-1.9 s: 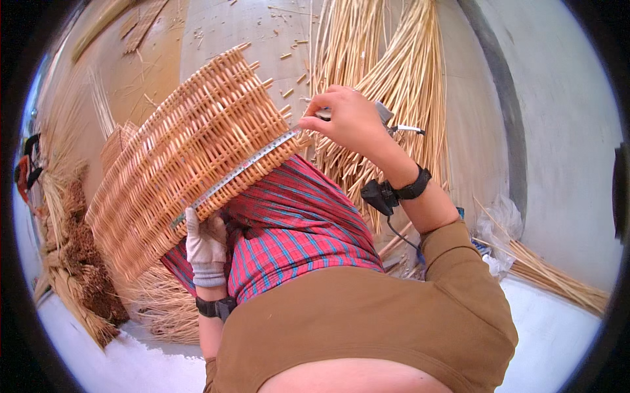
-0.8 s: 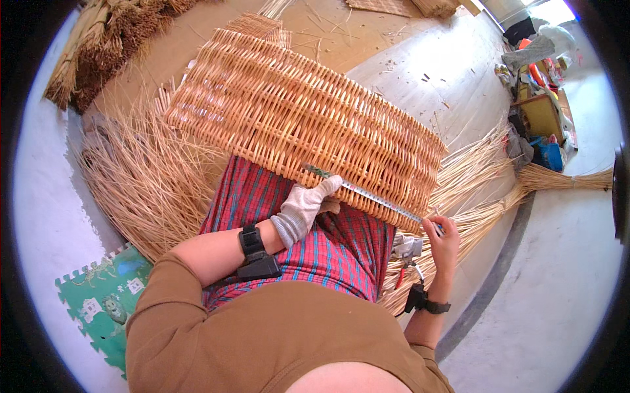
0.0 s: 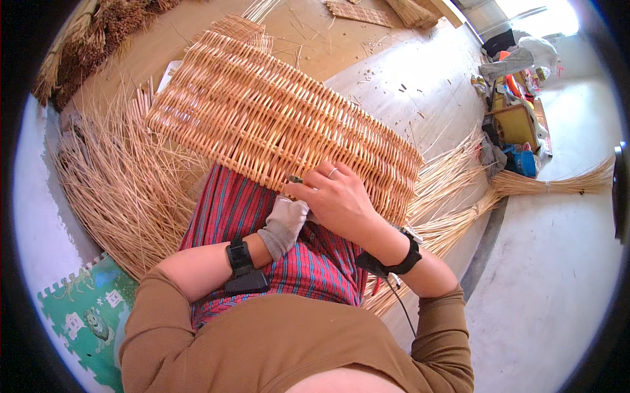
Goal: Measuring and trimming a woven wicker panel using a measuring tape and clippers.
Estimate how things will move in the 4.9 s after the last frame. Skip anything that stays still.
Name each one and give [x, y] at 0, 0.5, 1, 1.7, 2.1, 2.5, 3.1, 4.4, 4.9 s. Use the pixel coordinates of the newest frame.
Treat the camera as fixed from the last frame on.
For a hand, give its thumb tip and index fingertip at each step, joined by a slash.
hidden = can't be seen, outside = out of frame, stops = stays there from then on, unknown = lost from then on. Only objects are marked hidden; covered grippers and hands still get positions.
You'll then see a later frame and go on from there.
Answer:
large woven wicker panel: [285, 123] [291, 126] [304, 116] [334, 149] [329, 150] [325, 152] [311, 119] [279, 69] [275, 77]
blue measuring tape: [295, 180] [414, 235] [378, 209] [387, 226] [383, 215] [320, 187] [355, 181] [401, 170] [392, 173]
red-handled clippers: [390, 272] [390, 272] [390, 272] hidden hidden hidden [382, 284] [301, 221] [295, 219]
left hand: [310, 209]/[313, 203] [307, 204]/[311, 196] [323, 195]/[323, 186] [287, 183]/[290, 181] [293, 161]/[298, 157] [305, 190]/[309, 183] [331, 174]/[328, 162] [373, 158]/[355, 123] [366, 163]/[345, 124]
right hand: [311, 199]/[294, 188] [304, 201]/[289, 186] [401, 198]/[407, 174] [365, 258]/[369, 252] [378, 264]/[385, 261] [366, 277]/[388, 271] [378, 284]/[378, 284] [311, 242]/[305, 244] [302, 241]/[298, 232]

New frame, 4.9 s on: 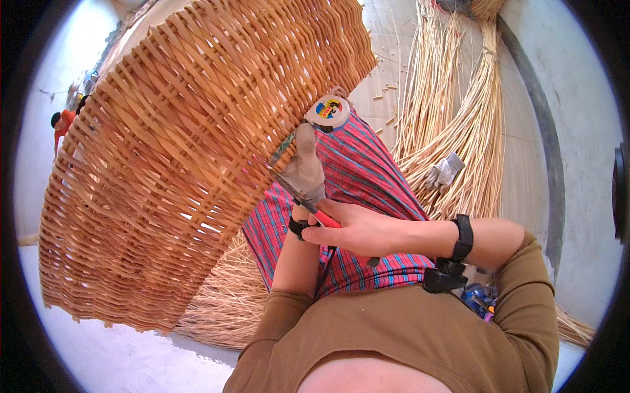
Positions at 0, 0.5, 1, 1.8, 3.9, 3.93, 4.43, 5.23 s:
large woven wicker panel: [192, 157] [209, 134] [211, 134] [143, 56] [319, 156] [320, 154] [315, 154] [313, 157]
blue measuring tape: [328, 113] [338, 136] [342, 169] hidden hidden hidden hidden hidden
red-handled clippers: [315, 211] [317, 201] [321, 194] [382, 146] [376, 209] [376, 208] [377, 200] [379, 189]
left hand: [307, 127]/[271, 119] [319, 130]/[291, 120] [313, 119]/[284, 111] [184, 91]/[183, 86] [311, 207]/[320, 175] [311, 207]/[320, 176] [319, 207]/[327, 177] [323, 205]/[334, 177]
right hand: [305, 232]/[316, 222] [317, 224]/[323, 220] [319, 210]/[329, 204] [366, 184]/[360, 175] [365, 215]/[372, 222] [365, 215]/[372, 222] [362, 204]/[375, 222] [342, 187]/[359, 197]

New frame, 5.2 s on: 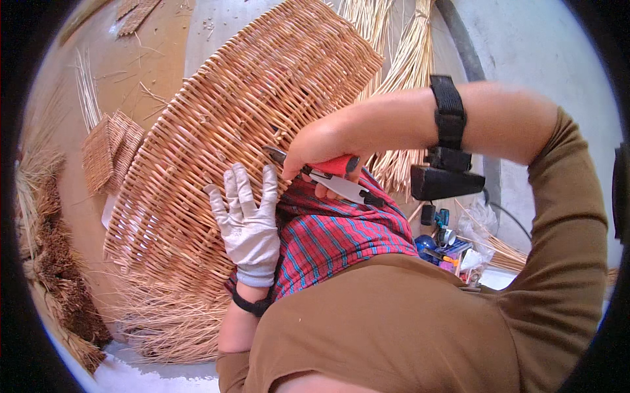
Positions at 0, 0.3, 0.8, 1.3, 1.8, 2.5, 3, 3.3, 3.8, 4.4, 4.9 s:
large woven wicker panel: [236, 147] [230, 149] [239, 141] [252, 134] [256, 123] [241, 148] [229, 153] [228, 158] [241, 146] [251, 132] [248, 138]
red-handled clippers: [323, 172] [304, 172] [300, 170] [324, 208] [377, 194] [293, 171] [303, 163] [283, 161] [282, 221] [368, 52] [372, 47]
left hand: [259, 204]/[266, 168] [260, 203]/[259, 169] [249, 198]/[239, 166] [250, 203]/[242, 167] [246, 219]/[248, 181] [255, 221]/[260, 185] [265, 216]/[269, 186] [262, 217]/[267, 187] [260, 213]/[262, 181] [259, 234]/[218, 202] [260, 236]/[223, 201]
right hand: [281, 181]/[302, 187] [295, 189]/[315, 192] [302, 192]/[326, 192] [317, 232]/[328, 239] [371, 234]/[361, 213] [275, 188]/[316, 207] [247, 162]/[279, 169] [270, 180]/[302, 188] [278, 255]/[296, 247] [357, 60]/[375, 55] [363, 56]/[378, 40]

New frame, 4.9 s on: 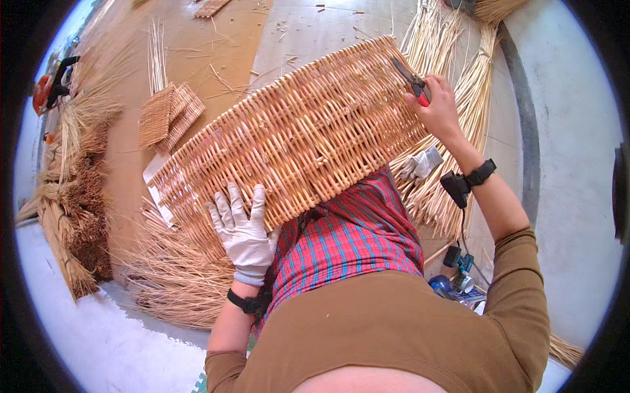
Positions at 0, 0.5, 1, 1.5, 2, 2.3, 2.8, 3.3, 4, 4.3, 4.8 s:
large woven wicker panel: [290, 142] [287, 143] [279, 143] [271, 147] [268, 147] [282, 143] [289, 142] [293, 137] [166, 116] [158, 96] [345, 125]
red-handled clippers: [416, 86] [327, 157] [315, 146] [313, 149] [316, 146] [305, 142] [373, 122] [378, 116] [296, 140] [411, 99] [533, 53]
left hand: [278, 225]/[256, 187] [270, 226]/[259, 187] [270, 227]/[261, 189] [262, 220]/[262, 190] [266, 215]/[266, 191] [266, 213]/[265, 187] [267, 219]/[251, 188] [268, 206]/[250, 174] [156, 168]/[137, 154] [143, 177]/[125, 160] [197, 197]/[211, 141]
right hand: [406, 94]/[423, 81] [303, 157]/[318, 179] [293, 144]/[312, 168] [294, 148]/[310, 168] [288, 138]/[312, 155] [294, 155]/[329, 169] [357, 146]/[359, 134] [365, 121]/[372, 117] [276, 160]/[276, 140] [391, 96]/[380, 81] [504, 15]/[500, 15]

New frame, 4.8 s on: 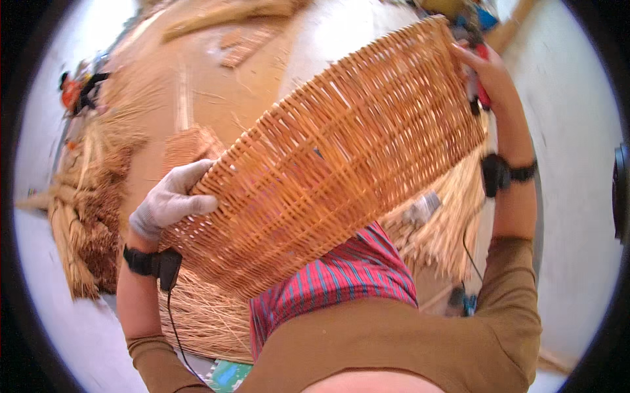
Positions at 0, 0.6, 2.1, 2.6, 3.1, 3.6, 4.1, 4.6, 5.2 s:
large woven wicker panel: [325, 157] [301, 235] [305, 227] [307, 223] [304, 218] [303, 221] [311, 223] [298, 225] [280, 247]
small cut wicker piece: hidden [358, 195] [401, 144] stops
red-handled clippers: [477, 69] [407, 142] [423, 205] stops
left hand: [216, 204]/[230, 170] [264, 185]/[256, 176] [284, 189]/[277, 161] [283, 190]/[273, 159] [283, 187]/[276, 159] [278, 188]/[276, 162] [307, 198]/[309, 164] [322, 194]/[333, 173] [325, 221]/[334, 197]
right hand: [451, 45]/[451, 47] [390, 139]/[393, 142] [327, 136]/[323, 160] [322, 137]/[329, 165] [322, 137]/[325, 167] [324, 136]/[320, 169] [341, 218]/[350, 202] [314, 233]/[338, 209] [327, 244]/[336, 213]

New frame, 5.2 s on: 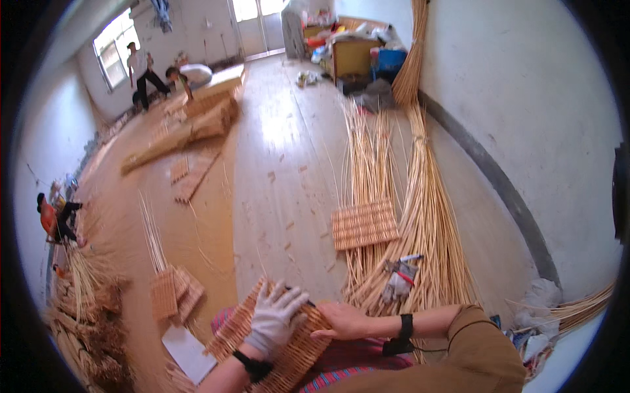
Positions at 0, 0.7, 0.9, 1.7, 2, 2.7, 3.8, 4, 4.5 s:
large woven wicker panel: [271, 344] [272, 331] [280, 331] [289, 325] [257, 333] [250, 345] [242, 359] [242, 359] [272, 343]
blue measuring tape: hidden hidden hidden hidden hidden hidden [302, 342] [303, 296] [309, 272]
left hand: [302, 315]/[302, 294] [305, 312]/[305, 295] [308, 313]/[307, 295] [328, 338]/[329, 308] [287, 373]/[287, 345] [282, 378]/[277, 358] [290, 365]/[285, 360] [227, 351]/[229, 351] [209, 337]/[213, 340]
right hand: [310, 332]/[313, 305] [315, 336]/[321, 308] [320, 336]/[322, 311] [354, 330]/[343, 324] [356, 307]/[357, 304] [298, 308]/[294, 306] [303, 355]/[294, 332] [306, 299]/[309, 281] [295, 284]/[306, 271]

